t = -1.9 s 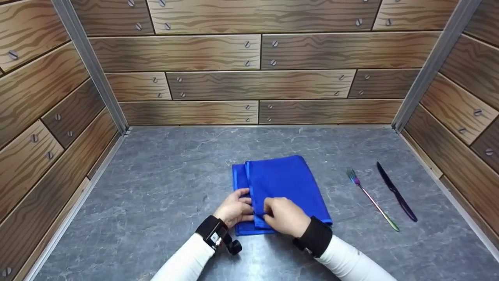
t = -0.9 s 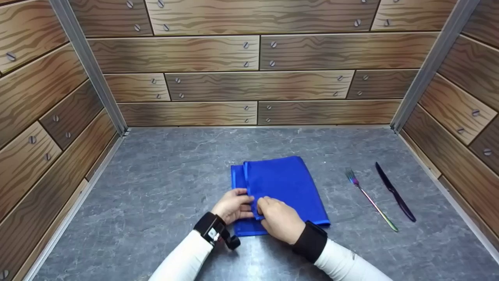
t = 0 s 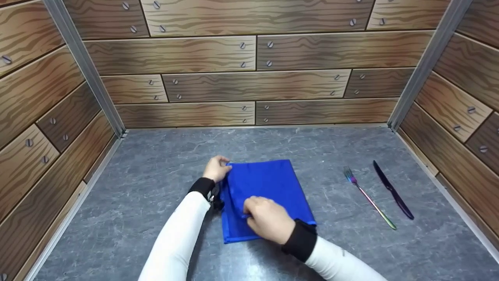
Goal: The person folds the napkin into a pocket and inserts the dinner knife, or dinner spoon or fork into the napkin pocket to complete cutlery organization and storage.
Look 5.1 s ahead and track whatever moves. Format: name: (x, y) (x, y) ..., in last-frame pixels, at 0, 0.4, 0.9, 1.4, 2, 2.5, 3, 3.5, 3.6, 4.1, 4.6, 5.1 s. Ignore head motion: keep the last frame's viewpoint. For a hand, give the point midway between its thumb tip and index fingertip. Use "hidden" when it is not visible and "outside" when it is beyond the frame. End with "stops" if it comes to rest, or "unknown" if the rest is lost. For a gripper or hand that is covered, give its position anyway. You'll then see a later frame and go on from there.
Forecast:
left hand: (239, 166) (234, 169) (231, 170) (228, 169) (226, 172) (238, 194) (243, 185) (248, 171) stops
right hand: (257, 217) (248, 222) (241, 222) (237, 236) (242, 217) (288, 211) (302, 203) (266, 162) (262, 163) (281, 165) (284, 164) (293, 174)

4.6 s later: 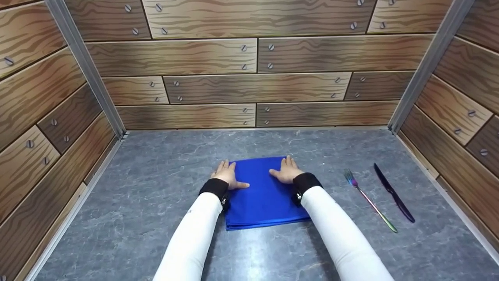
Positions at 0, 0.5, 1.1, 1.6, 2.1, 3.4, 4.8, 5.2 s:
right hand: (285, 166) (294, 177) (300, 207) (302, 203) (300, 188) (289, 179) (322, 192) (325, 191)

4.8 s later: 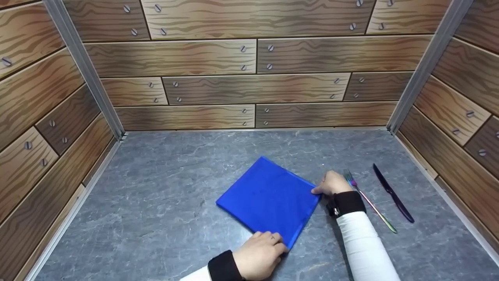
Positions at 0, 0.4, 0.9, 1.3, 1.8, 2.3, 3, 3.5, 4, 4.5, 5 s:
left hand: (290, 255) (291, 256) (298, 258) (297, 248) (279, 203) (258, 194) (241, 196) (237, 200) (237, 194) (249, 206) (254, 210)
right hand: (322, 193) (324, 191) (331, 189) (325, 185) (283, 188) (267, 192) (266, 225) (264, 225) (264, 225) (267, 224) (264, 183)

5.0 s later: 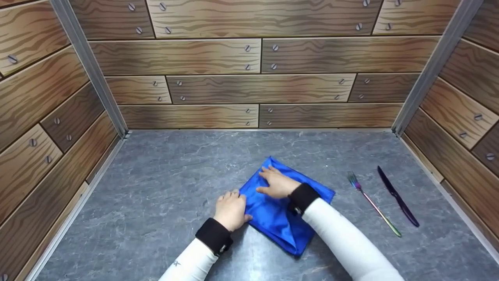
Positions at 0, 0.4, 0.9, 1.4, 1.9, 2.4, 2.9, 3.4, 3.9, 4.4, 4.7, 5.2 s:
blue cloth napkin: (283, 203) (282, 203) (282, 202) (282, 203) (282, 202) (282, 203) (283, 201) (283, 201) (283, 202) (274, 191) stops
left hand: (256, 211) (256, 212) (255, 212) (249, 208) (243, 206) (250, 210) (250, 212) (250, 211) (250, 211) (235, 195) stops
right hand: (266, 184) (269, 176) (270, 174) (274, 173) (273, 173) (274, 175) (286, 223) (293, 249) (300, 258) (294, 247) (295, 246) (296, 238)

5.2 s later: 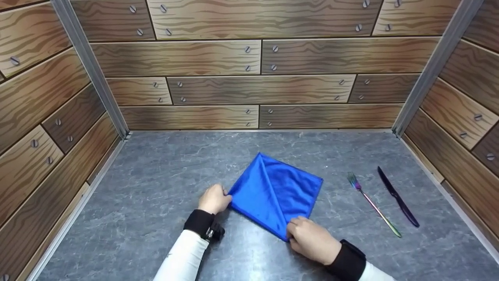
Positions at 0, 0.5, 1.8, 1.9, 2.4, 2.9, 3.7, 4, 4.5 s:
blue cloth napkin: (274, 193) (277, 192) (278, 187) (281, 185) (294, 193) (284, 227) (274, 221) stops
left hand: (235, 199) (242, 194) (243, 198) (245, 196) (253, 188) (248, 189) (241, 184) (252, 184) (251, 189)
right hand: (296, 239) (303, 226) (311, 220) (315, 215) (347, 191) (324, 177) (312, 179) (306, 185) (308, 190)

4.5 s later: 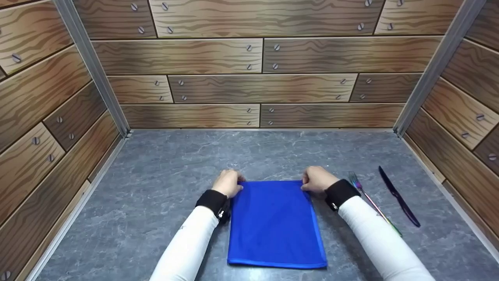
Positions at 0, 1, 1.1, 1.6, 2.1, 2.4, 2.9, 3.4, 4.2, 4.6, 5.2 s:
blue cloth napkin: (274, 221) (276, 217) (276, 218) (276, 215) (271, 195) stops
left hand: (252, 187) (249, 184) (254, 188) (258, 203) (254, 184) (253, 179) (239, 203) (243, 218) (242, 216) (244, 210) (240, 216)
right hand: (309, 189) (311, 174) (307, 175) (304, 178) (302, 163) (301, 159) (300, 193) (300, 202) stops

